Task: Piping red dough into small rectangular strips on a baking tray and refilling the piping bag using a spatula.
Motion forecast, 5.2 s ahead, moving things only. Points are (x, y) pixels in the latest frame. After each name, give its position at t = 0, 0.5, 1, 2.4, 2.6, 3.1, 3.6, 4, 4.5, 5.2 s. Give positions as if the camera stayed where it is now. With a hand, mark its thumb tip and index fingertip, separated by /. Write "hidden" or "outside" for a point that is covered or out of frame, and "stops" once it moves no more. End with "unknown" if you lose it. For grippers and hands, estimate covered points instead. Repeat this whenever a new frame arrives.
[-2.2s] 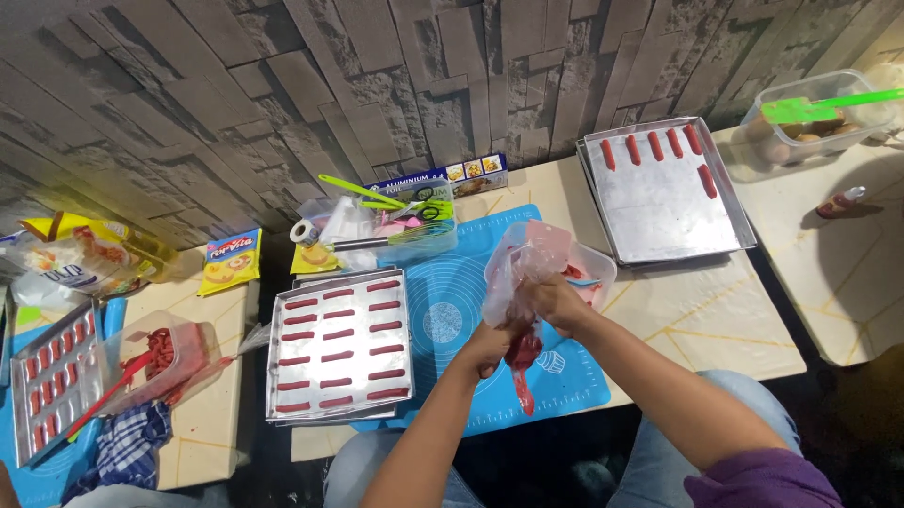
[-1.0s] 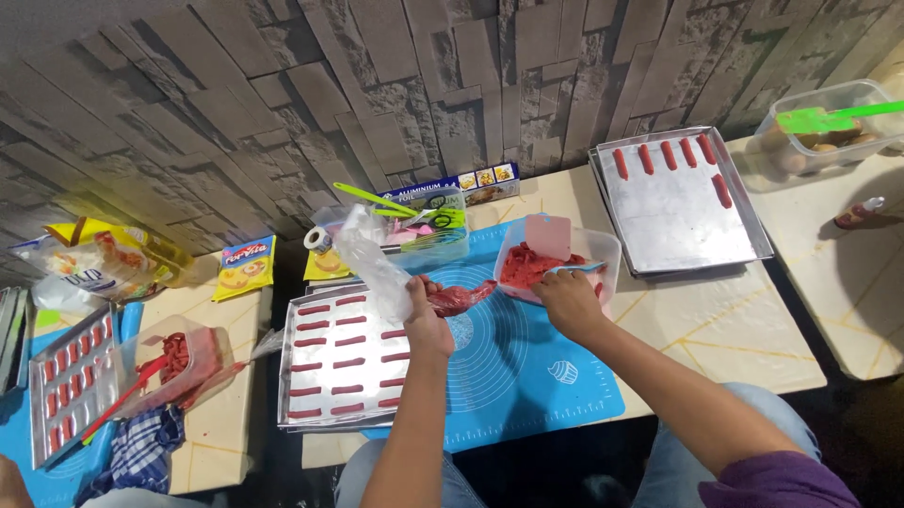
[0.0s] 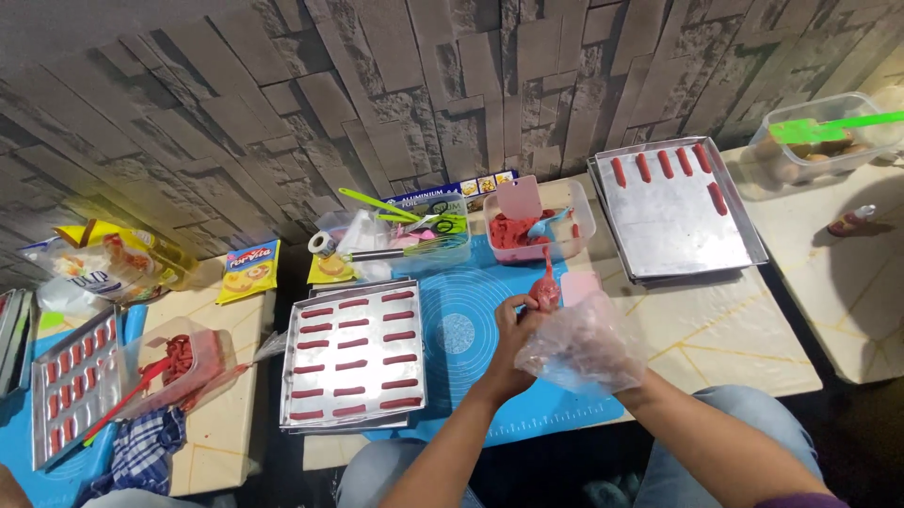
clear piping bag with red dough: (547, 302) (539, 299) (554, 299) (571, 301) (570, 291) (564, 277) (555, 285) (557, 283) (565, 280) (532, 322)
left hand: (558, 343)/(552, 312) (551, 336)/(550, 332) (559, 360)/(557, 364) (582, 367)/(576, 383) (555, 344)/(561, 359) (562, 348)/(564, 357) (572, 365)/(566, 379) (574, 369)/(569, 383) (581, 380)/(574, 386) (541, 345)/(532, 317)
right hand: (543, 300)/(526, 304) (513, 315)/(525, 309) (518, 314)/(541, 317) (543, 270)/(554, 274) (557, 256)/(565, 269) (527, 299)/(541, 290) (525, 306)/(532, 288) (529, 300)/(535, 283) (537, 288)/(538, 274) (531, 304)/(524, 290)

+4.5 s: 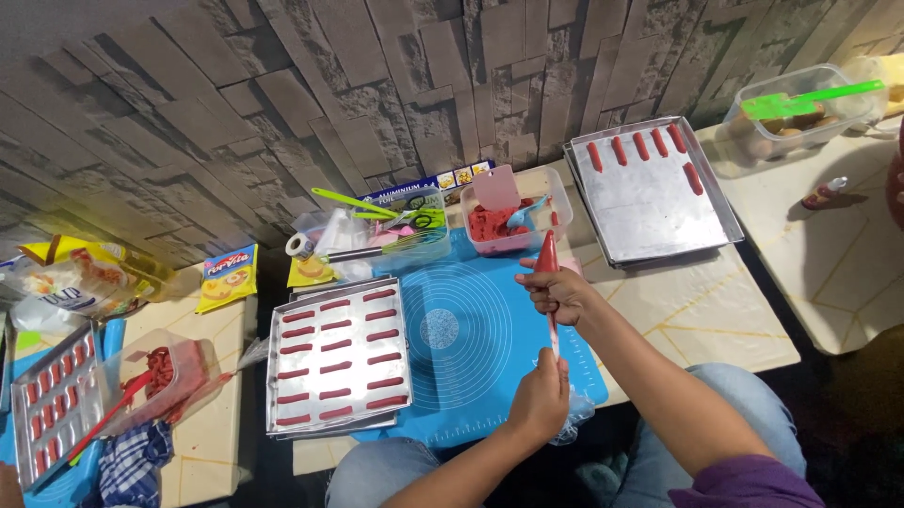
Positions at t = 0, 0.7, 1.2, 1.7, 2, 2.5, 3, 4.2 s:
clear piping bag with red dough: (547, 268) (516, 313) (426, 284) (416, 282) (384, 283) (331, 287) (359, 284) (472, 304)
metal baking tray with a few red dough strips: (650, 190) (650, 190) (650, 190) (658, 183) (650, 174) (514, 347) (527, 327) (527, 332)
left hand: (567, 367)/(561, 373) (526, 335)/(516, 307) (427, 287)/(436, 284) (417, 285)/(425, 282) (384, 284)/(394, 278) (335, 289)/(337, 282) (367, 285)/(373, 281) (470, 301)/(465, 286)
right hand: (519, 278)/(520, 263) (513, 295)/(506, 281) (595, 246)/(607, 229) (609, 229)/(614, 223) (599, 254)/(602, 246) (544, 443)/(531, 429) (576, 408)/(550, 384) (506, 316)/(504, 320)

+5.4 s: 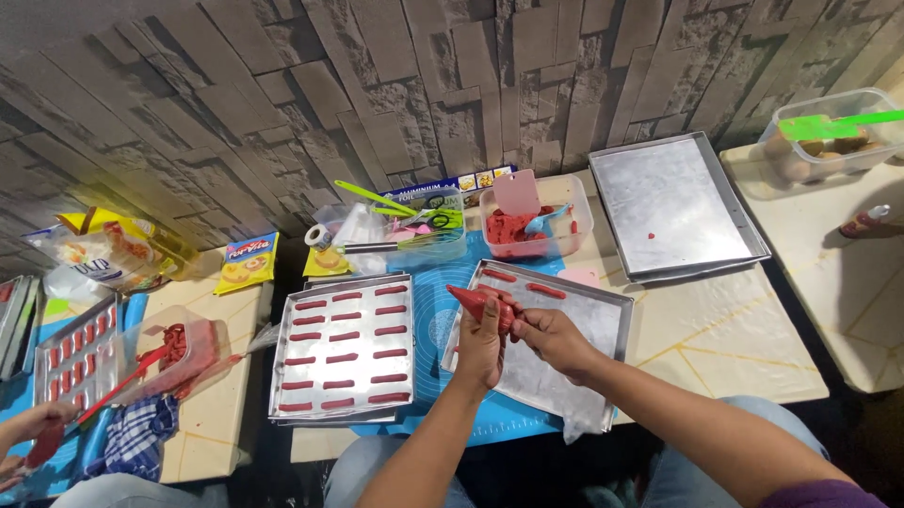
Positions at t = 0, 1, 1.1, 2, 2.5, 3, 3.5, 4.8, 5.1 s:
clear piping bag with red dough: (486, 306) (496, 316) (496, 316) (503, 299) (529, 305) (563, 286) (560, 312) (546, 310) (546, 308)
left hand: (492, 295)/(494, 293) (508, 305)/(507, 306) (507, 304)/(505, 303) (508, 303)/(500, 281) (510, 307)/(508, 289) (581, 366)/(586, 363) (572, 386)/(565, 371) (562, 376)/(557, 361) (565, 376)/(559, 362)
right hand: (510, 320)/(520, 337) (517, 337)/(516, 349) (510, 336)/(510, 348) (522, 317)/(518, 321) (522, 318)/(516, 303) (548, 298)/(548, 276) (543, 318)/(555, 306) stops

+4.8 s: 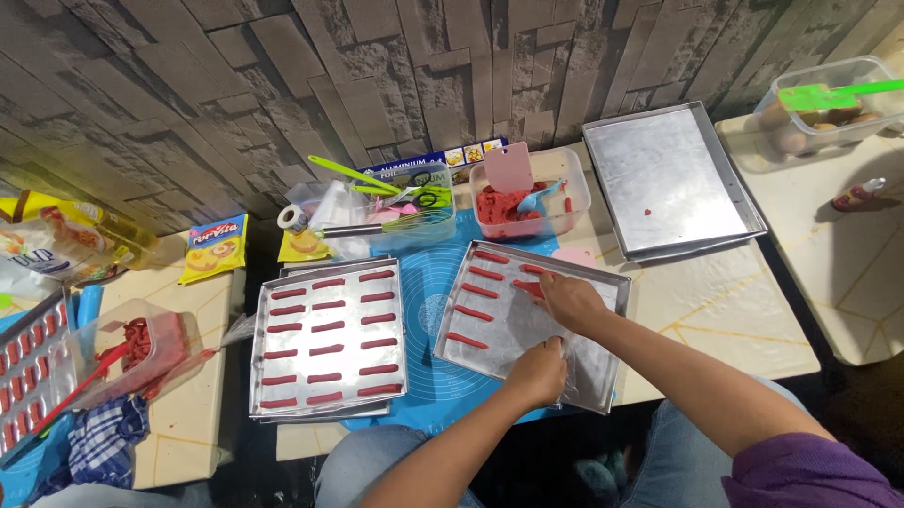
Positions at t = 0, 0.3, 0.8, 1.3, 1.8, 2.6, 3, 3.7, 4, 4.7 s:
clear piping bag with red dough: (541, 292) (541, 291) (544, 291) (550, 292) (557, 293) (567, 296) (569, 295) (581, 296) (577, 284) (533, 305)
left hand: (559, 361)/(553, 346) (562, 361)/(555, 347) (567, 362)/(560, 348) (575, 363)/(569, 348) (582, 362)/(578, 347) (589, 363)/(585, 351) (592, 365)/(587, 354) (601, 371)/(593, 356) (591, 373)/(588, 368) (588, 376)/(576, 378)
right hand: (531, 300)/(549, 290) (535, 301)/(554, 290) (547, 301)/(559, 287) (553, 302)/(565, 293) (560, 301)/(572, 298) (570, 301)/(581, 300) (572, 300)/(585, 301) (590, 302)/(597, 301) (567, 300)/(575, 300) (529, 315)/(539, 309)

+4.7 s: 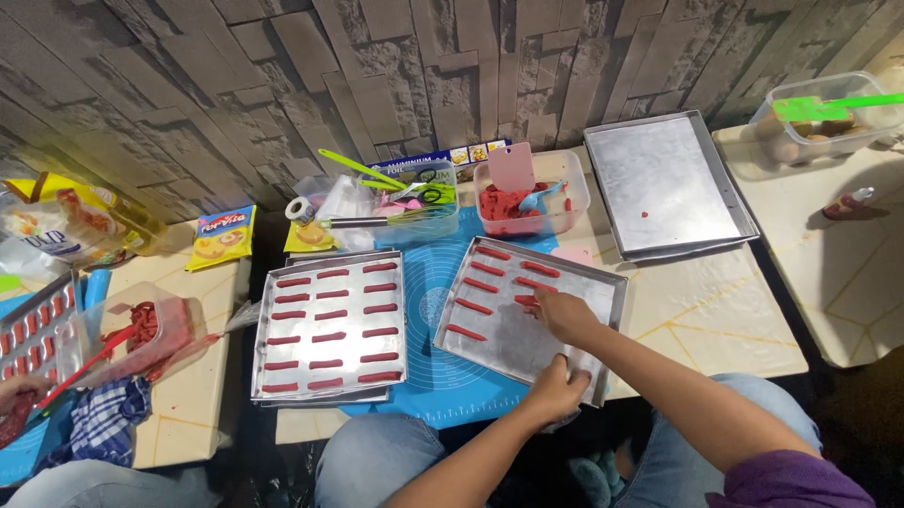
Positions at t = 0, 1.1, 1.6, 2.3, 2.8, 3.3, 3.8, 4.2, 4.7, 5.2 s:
clear piping bag with red dough: (534, 302) (524, 303) (527, 304) (538, 308) (546, 309) (555, 313) (560, 314) (561, 314) (572, 318) (550, 332)
left hand: (586, 371)/(573, 374) (577, 374)/(565, 370) (583, 374)/(570, 371) (593, 379)/(580, 374) (598, 382)/(586, 378) (604, 388)/(590, 380) (607, 390)/(592, 378) (608, 390)/(596, 383) (614, 424)/(601, 382) (538, 392)/(549, 375)
right hand: (530, 312)/(539, 307) (530, 309)/(535, 303) (532, 314)/(541, 309) (549, 315)/(552, 313) (554, 317)/(560, 317) (566, 317)/(569, 320) (569, 317)/(573, 322) (569, 324)/(574, 321) (565, 328)/(585, 328) (549, 353)/(554, 334)

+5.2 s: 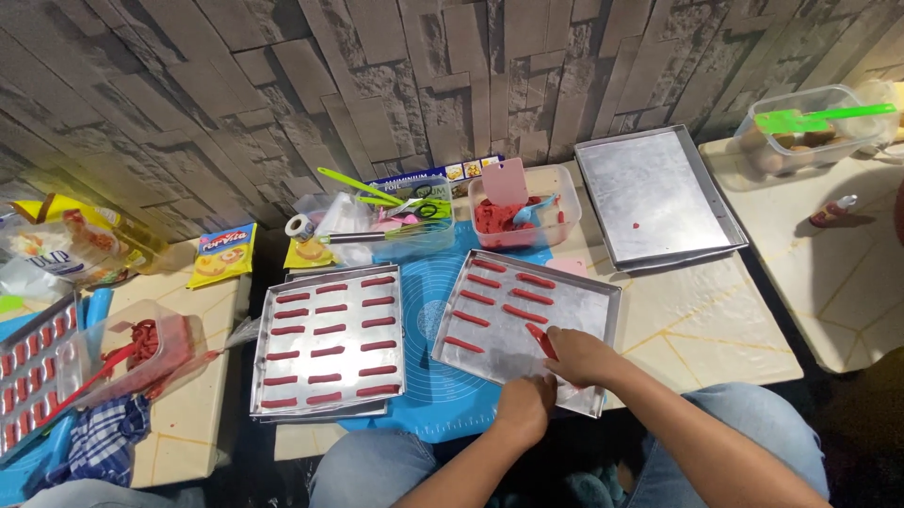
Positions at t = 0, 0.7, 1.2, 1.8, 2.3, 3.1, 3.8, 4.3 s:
clear piping bag with red dough: (547, 344) (551, 327) (551, 314) (544, 317) (542, 310) (546, 307) stops
metal baking tray with a few red dough strips: (527, 330) (518, 314) stops
left hand: (537, 405)/(547, 387) (535, 392)/(544, 370) (562, 386)/(545, 362) (547, 358)/(556, 344) (536, 341)/(549, 350) (556, 341)/(557, 370) (559, 347)/(551, 373) (554, 350)/(560, 370)
right hand: (546, 365)/(551, 346) (547, 345)/(555, 325) (541, 327)/(551, 314) (535, 308)/(531, 301) (528, 316)/(521, 301) (515, 323)/(525, 299) (537, 295)/(548, 307) (533, 295)/(540, 309)

